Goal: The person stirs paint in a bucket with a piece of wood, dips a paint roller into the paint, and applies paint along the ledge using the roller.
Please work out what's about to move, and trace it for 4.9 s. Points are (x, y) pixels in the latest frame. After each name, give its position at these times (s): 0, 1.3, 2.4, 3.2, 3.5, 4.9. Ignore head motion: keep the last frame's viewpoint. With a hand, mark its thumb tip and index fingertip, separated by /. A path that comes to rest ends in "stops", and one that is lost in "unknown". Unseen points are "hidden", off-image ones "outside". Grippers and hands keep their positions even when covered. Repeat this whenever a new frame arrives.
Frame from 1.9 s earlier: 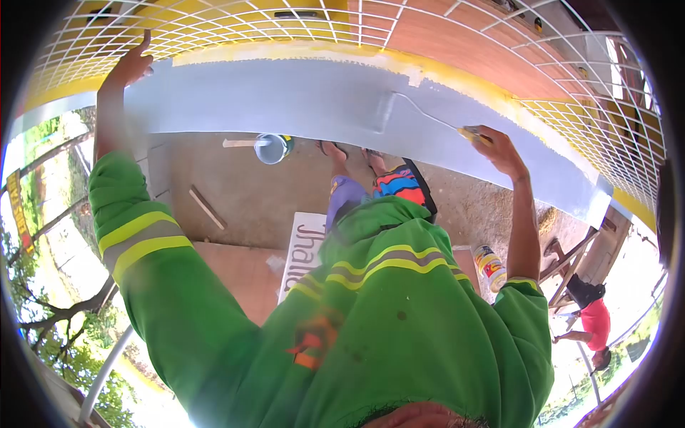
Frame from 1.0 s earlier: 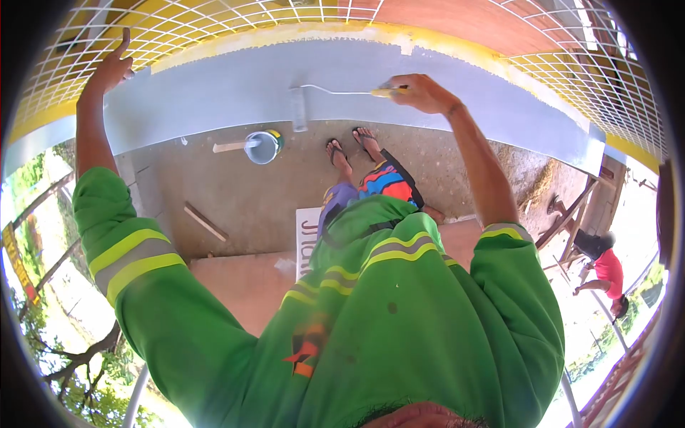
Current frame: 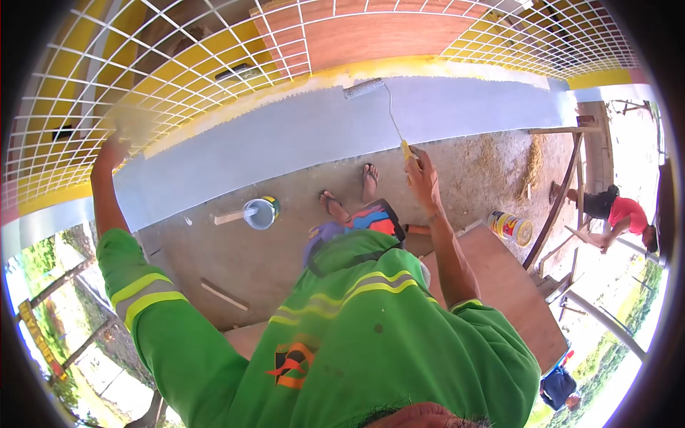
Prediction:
paint roller with yellow handle: (392, 116) (481, 122) (490, 119) (477, 116) (461, 103) (454, 90)
left hand: (123, 145)/(117, 119) (481, 55)/(491, 43) (453, 4)/outside (450, 8)/outside (462, 7)/(458, 1) (462, 6)/(456, 5)
right hand: (410, 162)/(410, 153) (486, 164)/(484, 157) (496, 161)/(493, 152) (488, 160)/(484, 154) (472, 147)/(470, 140) (463, 125)/(462, 120)

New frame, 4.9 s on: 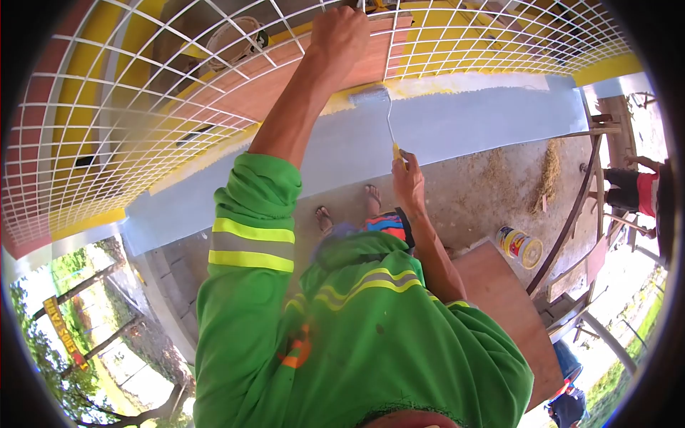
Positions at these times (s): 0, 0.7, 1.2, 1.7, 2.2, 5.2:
paint roller with yellow handle: (389, 122) (364, 125) (359, 129) (351, 134) (349, 159) hidden
right hand: (397, 163)/(402, 154) (372, 170)/(377, 161) (362, 167)/(368, 158) (353, 175)/(360, 166) (352, 200)/(361, 189) unknown

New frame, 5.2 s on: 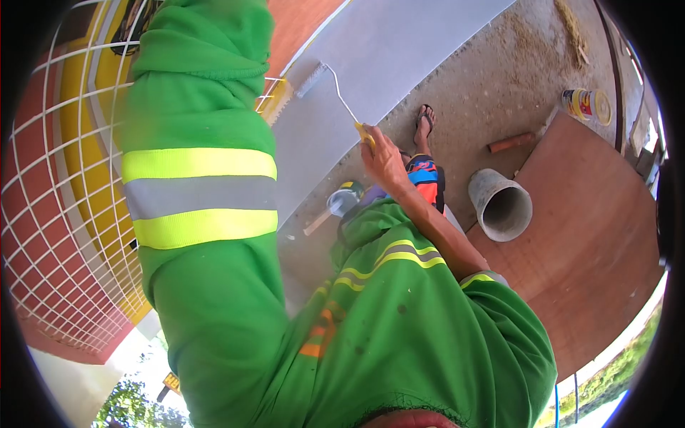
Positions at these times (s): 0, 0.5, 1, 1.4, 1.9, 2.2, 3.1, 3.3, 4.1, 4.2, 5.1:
paint roller with yellow handle: hidden hidden hidden (407, 73) (424, 53) (449, 30) outside outside outside outside outside

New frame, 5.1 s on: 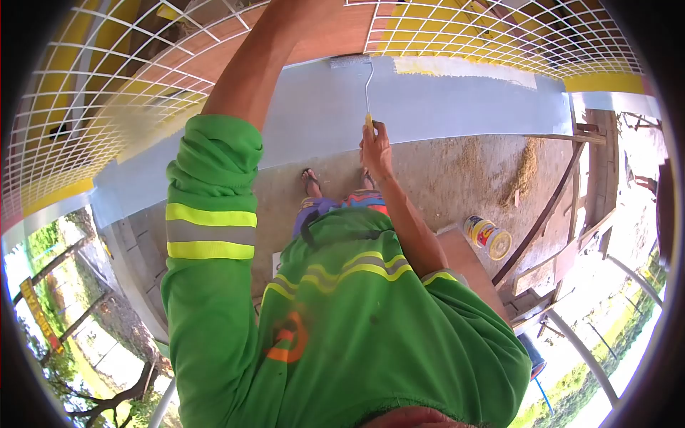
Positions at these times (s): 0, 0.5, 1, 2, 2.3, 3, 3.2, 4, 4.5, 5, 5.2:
paint roller with yellow handle: (366, 91) (372, 102) (388, 115) (414, 96) (435, 120) (436, 96) (436, 94) (425, 131) (459, 100) (456, 89) (455, 89)
right hand: (366, 128)/(367, 129) (373, 141)/(374, 139) (399, 156)/(395, 154) (417, 131)/(415, 131) (436, 165)/(433, 161) (441, 128)/(438, 129) (441, 131)/(438, 130) (427, 171)/(428, 166) (463, 132)/(461, 131) (460, 120)/(456, 122) (460, 122)/(456, 122)

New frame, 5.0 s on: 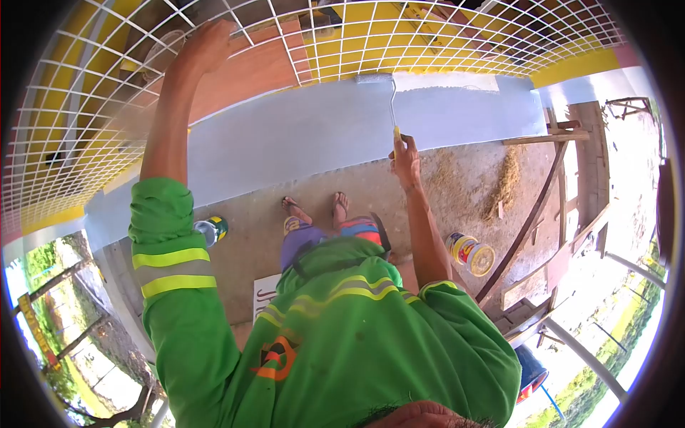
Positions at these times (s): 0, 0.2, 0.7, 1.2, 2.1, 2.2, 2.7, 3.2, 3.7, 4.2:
paint roller with yellow handle: (392, 105) (391, 105) (388, 102) (420, 113) (425, 117) (419, 108) (414, 102) (412, 113) (382, 103) (430, 134)
left hand: (226, 39)/(230, 32) (224, 40)/(230, 31) (226, 37)/(231, 34) (216, 43)/(223, 32) (211, 46)/(220, 34) (212, 46)/(221, 33) (217, 44)/(224, 31) (215, 43)/(223, 30) (220, 45)/(227, 33) (229, 48)/(228, 32)
right hand: (397, 137)/(398, 140) (397, 139)/(396, 140) (397, 132)/(395, 134) (424, 150)/(424, 147) (429, 160)/(430, 153) (426, 151)/(427, 144) (421, 142)/(423, 135) (416, 152)/(418, 149) (389, 144)/(391, 140) (434, 182)/(434, 174)

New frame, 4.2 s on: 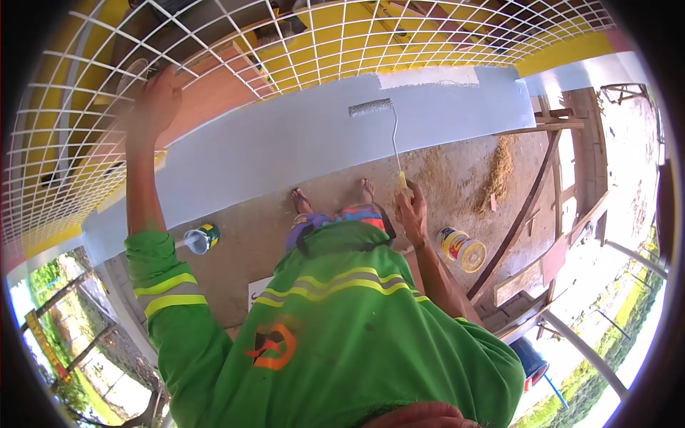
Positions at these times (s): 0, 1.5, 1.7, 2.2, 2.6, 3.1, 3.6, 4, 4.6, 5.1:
paint roller with yellow handle: (394, 140) (432, 112) (426, 97) (428, 108) (411, 103) (409, 136) (436, 118) (436, 99) (446, 95) (460, 106)
left hand: (173, 86)/(172, 69) (180, 85)/(171, 70) (182, 83)/(171, 71) (184, 79)/(168, 72) (187, 80)/(169, 70) (185, 78)/(170, 69) (184, 75)/(171, 72) (178, 64)/(171, 73) (166, 78)/(166, 75) (173, 66)/(169, 74)
right hand: (399, 192)/(401, 182) (440, 147)/(439, 142) (433, 137)/(434, 130) (436, 142)/(434, 136) (423, 141)/(419, 137) (416, 174)/(417, 165) (440, 155)/(444, 147) (444, 136)/(447, 128) (456, 133)/(457, 128) (471, 140)/(471, 137)

